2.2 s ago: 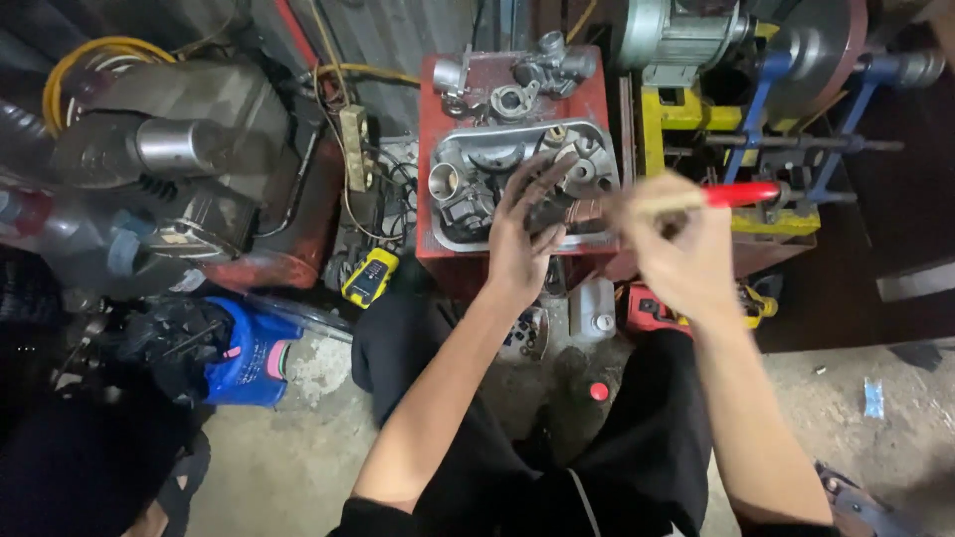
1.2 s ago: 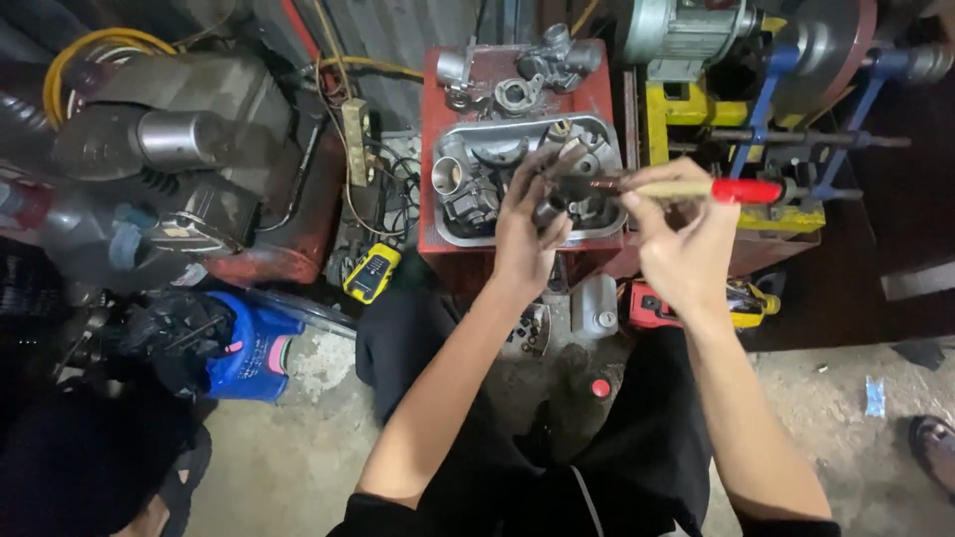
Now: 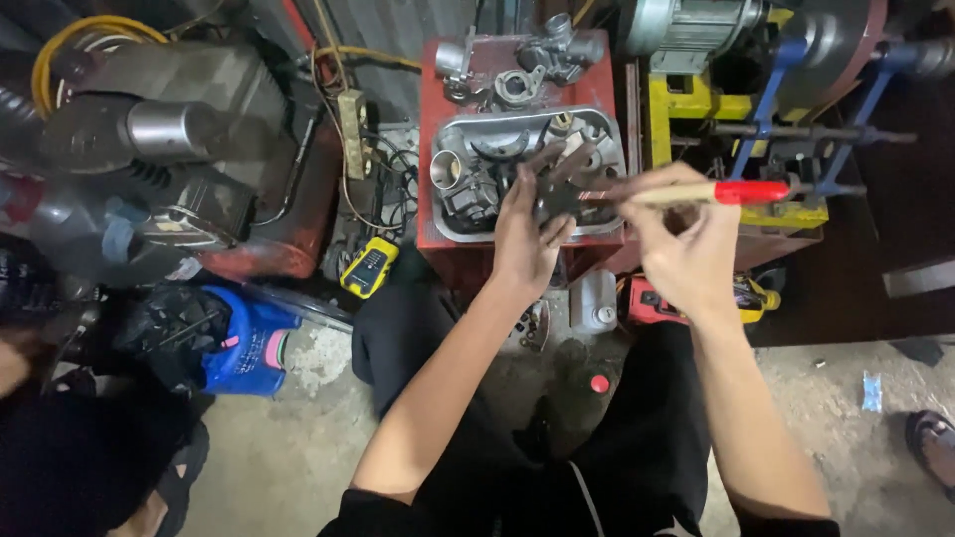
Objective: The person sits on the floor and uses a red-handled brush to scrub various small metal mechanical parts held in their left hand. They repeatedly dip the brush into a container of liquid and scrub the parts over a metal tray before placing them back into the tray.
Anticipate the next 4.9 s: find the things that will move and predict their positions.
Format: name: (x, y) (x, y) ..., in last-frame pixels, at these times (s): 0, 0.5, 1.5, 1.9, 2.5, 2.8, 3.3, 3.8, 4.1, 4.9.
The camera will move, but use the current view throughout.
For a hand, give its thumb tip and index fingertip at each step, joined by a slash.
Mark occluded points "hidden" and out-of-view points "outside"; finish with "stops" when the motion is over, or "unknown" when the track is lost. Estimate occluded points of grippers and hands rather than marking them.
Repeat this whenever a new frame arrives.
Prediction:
red-handled paintbrush: (668, 194) (699, 190) (730, 312) (718, 325) (735, 342) (760, 266) (655, 189) (648, 215) (657, 180) (664, 201)
shiny metal cylinder sleeve: (548, 216) (538, 189) (545, 211) (551, 205) (551, 205) hidden hidden hidden hidden hidden
small dark ring-shaped part: hidden hidden hidden hidden (553, 150) (560, 183) (530, 201) (530, 210) (545, 203) (537, 212)
left hand: (518, 164)/(558, 145) (524, 152)/(547, 146) (548, 215)/(551, 203) (545, 182)/(542, 170) (541, 162)/(546, 148) (564, 189)/(559, 168) (523, 213)/(537, 199) (538, 207)/(530, 187) (548, 217)/(532, 193) (536, 216)/(520, 199)
right hand: (623, 200)/(623, 201) (654, 193)/(654, 187) (705, 311)/(708, 305) (697, 322)/(698, 318) (711, 339)/(714, 329) (708, 262)/(724, 255) (604, 187)/(600, 190) (608, 211)/(603, 209) (618, 175)/(610, 175) (616, 214)/(616, 206)

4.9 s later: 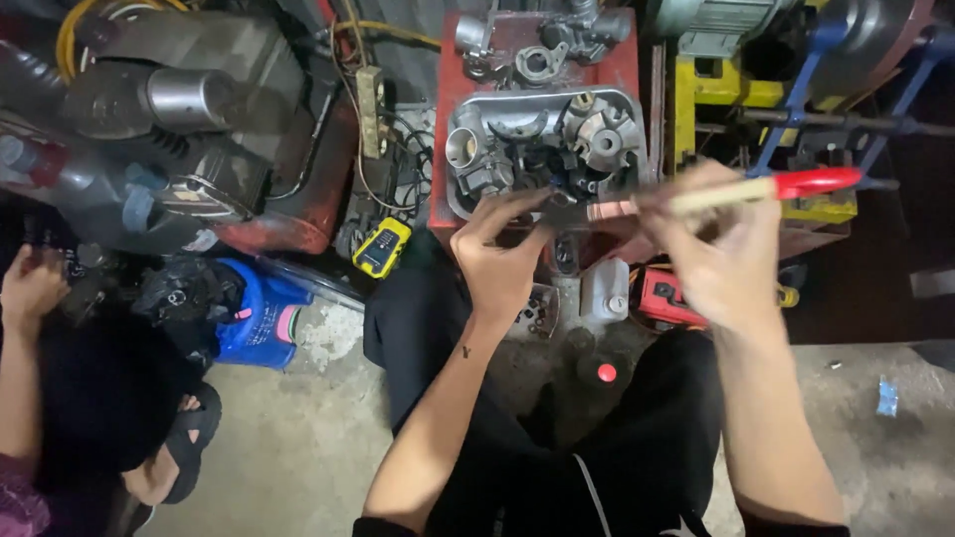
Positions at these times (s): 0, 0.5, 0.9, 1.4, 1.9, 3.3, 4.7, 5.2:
red-handled paintbrush: (698, 197) (697, 190) (671, 240) (664, 201) (677, 184) (695, 193) (688, 215) (688, 218)
small dark ring-shaped part: (558, 203) (541, 196) (550, 194) (539, 194) (543, 186) (564, 203) (560, 212) (556, 223)
left hand: (558, 207)/(541, 189) (543, 203)/(545, 186) (544, 204)/(554, 187) (534, 198)/(543, 184) (537, 200)/(541, 180) (569, 220)/(520, 167) (571, 227)/(555, 203) (577, 235)/(552, 182)
right hand: (644, 208)/(645, 201) (633, 197)/(634, 189) (623, 233)/(613, 251) (618, 202)/(616, 201) (628, 194)/(630, 189) (649, 199)/(648, 183) (648, 214)/(669, 205) (685, 223)/(705, 203)

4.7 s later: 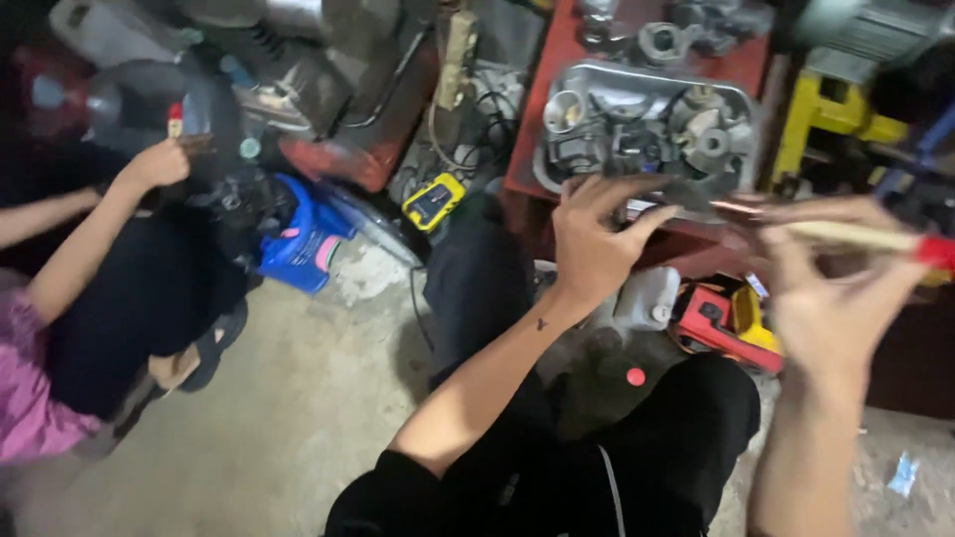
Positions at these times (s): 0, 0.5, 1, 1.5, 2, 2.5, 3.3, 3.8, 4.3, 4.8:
red-handled paintbrush: (813, 230) (804, 234) (796, 232) (815, 235) (812, 237) (782, 300) (689, 334) stops
small dark ring-shaped part: (667, 195) (655, 207) (677, 214) (680, 223) (656, 221) hidden hidden hidden hidden hidden
large round cast metal housing: (710, 130) (710, 130) (710, 130) (710, 130) (710, 130) (710, 130) (710, 130) (710, 130) (710, 130) (731, 113)
left hand: (673, 214)/(666, 184) (672, 225)/(667, 162) (677, 229)/(671, 167) (679, 234)/(675, 174) (654, 239)/(648, 183) (581, 299)/(574, 298) (575, 292)/(567, 299) (640, 311)/(621, 305) (654, 86)/(639, 45) (717, 136)/(715, 80)
right hand: (764, 219)/(796, 213) (798, 240)/(831, 223) (787, 238)/(801, 233) (790, 240)/(803, 226) (758, 241)/(787, 229) (735, 295)/(754, 287) (688, 335)/(688, 331) (694, 329)/(691, 326) (693, 332)/(690, 323) (687, 328)/(683, 320)

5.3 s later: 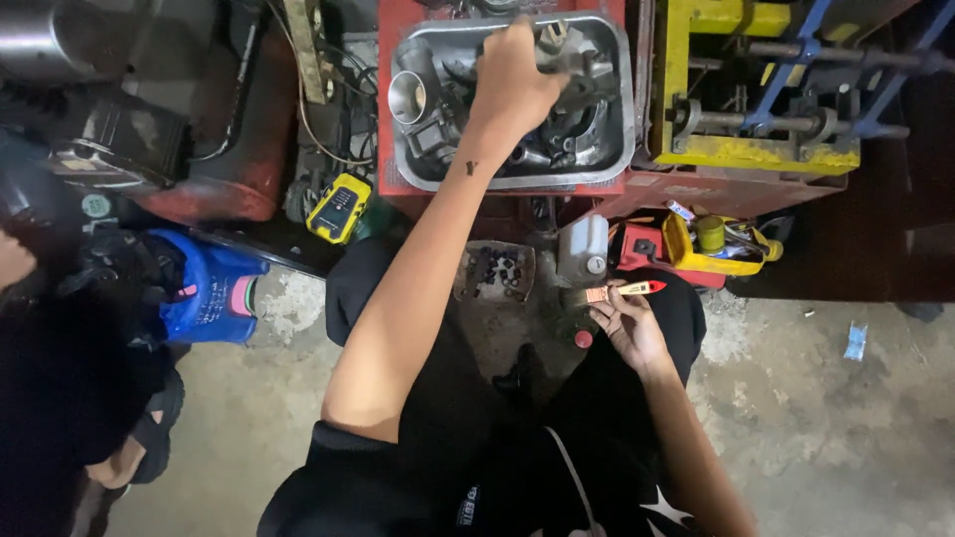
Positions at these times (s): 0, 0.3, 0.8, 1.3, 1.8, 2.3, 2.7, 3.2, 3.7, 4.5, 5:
red-handled paintbrush: (616, 292) (616, 293) (617, 295) (615, 295) (620, 294) (689, 122) (687, 130) (693, 119) (697, 155) (712, 123) (717, 119)
small blue valve seal: hidden hidden hidden hidden (519, 98) (521, 142) (507, 144) (517, 148) (527, 152) (524, 154) (517, 154)
left hand: (561, 74)/(539, 49) (505, 85)/(505, 49) (507, 131)/(519, 121) (509, 137)/(515, 136) (520, 117)/(527, 102) (518, 158)/(532, 140) (507, 156)/(513, 129) (501, 161)/(507, 128) (511, 162)/(511, 127) (512, 164)/(473, 110) (517, 184)/(454, 122)
right hand: (616, 293)/(609, 285) (616, 294)/(610, 285) (619, 295)/(612, 287) (618, 295)/(612, 287) (624, 295)/(621, 283) (609, 129)/(637, 110) (604, 131)/(630, 127) (609, 117)/(630, 114) (615, 146)/(618, 155) (618, 133)/(637, 129) (621, 139)/(652, 117)

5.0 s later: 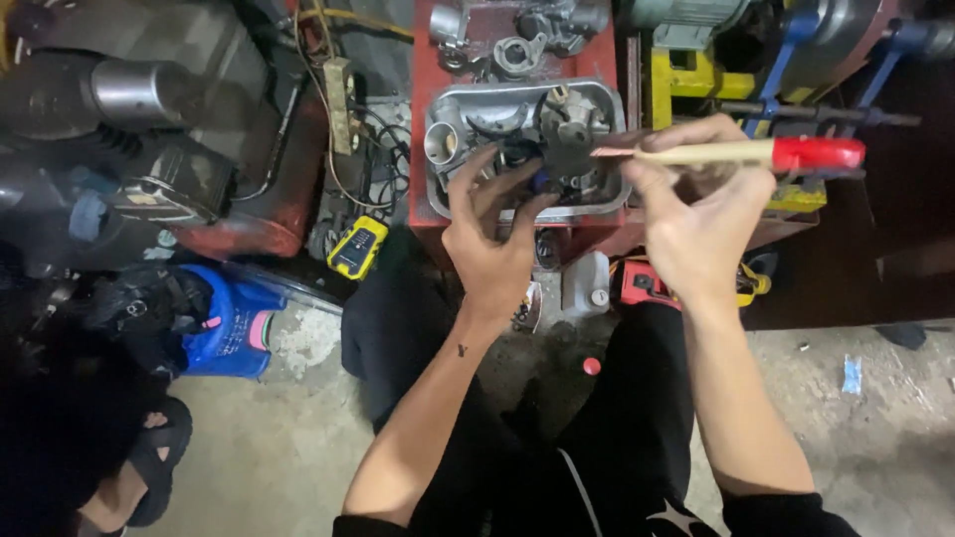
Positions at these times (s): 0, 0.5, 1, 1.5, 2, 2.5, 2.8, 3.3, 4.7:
red-handled paintbrush: (704, 154) (689, 209) (690, 189) (680, 163) (671, 162) (670, 182) (671, 163) (675, 170) (689, 205)
left hand: (540, 208)/(493, 154) (544, 207)/(516, 156) (527, 194)/(531, 166) (526, 194)/(530, 169) (529, 196)/(530, 173) (523, 185)/(521, 168) (520, 184)/(521, 165) (523, 181)/(526, 164) (534, 199)/(484, 133)
right hand: (629, 169)/(655, 151) (608, 218)/(641, 204) (617, 206)/(646, 192) (607, 185)/(633, 167) (601, 183)/(620, 168) (593, 181)/(607, 183) (605, 176)/(620, 173) (612, 172)/(614, 180) (608, 226)/(636, 213)

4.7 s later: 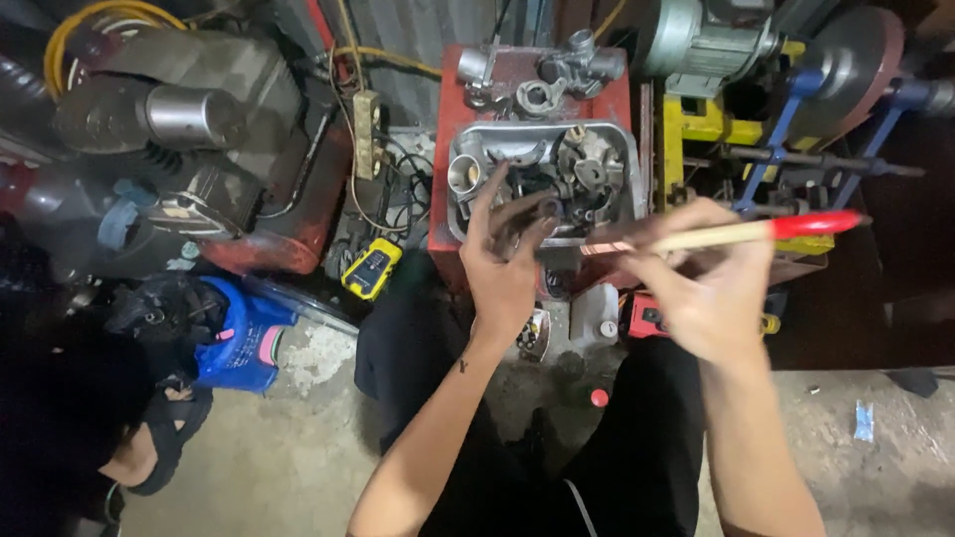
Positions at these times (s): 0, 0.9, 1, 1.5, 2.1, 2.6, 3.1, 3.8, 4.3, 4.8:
red-handled paintbrush: (701, 237) (703, 193) (729, 204) (723, 216) (740, 275) (699, 321) (709, 378) (731, 347) (745, 321) (655, 105)
left hand: (554, 226)/(511, 165) (560, 234)/(513, 172) (555, 238)/(514, 173) (548, 235)/(537, 192) (549, 320)/(546, 299) (532, 332)/(527, 327) (530, 312)/(524, 315) (552, 194)/(560, 181) (541, 183)/(548, 182) (543, 178)/(551, 159)
right hand: (625, 254)/(652, 243) (638, 200)/(662, 182) (642, 219)/(675, 201) (650, 224)/(678, 208) (677, 281)/(710, 270) (650, 331)/(664, 318) (675, 378)/(687, 373) (676, 351)/(696, 336) (671, 330)/(698, 310) (610, 146)/(620, 115)

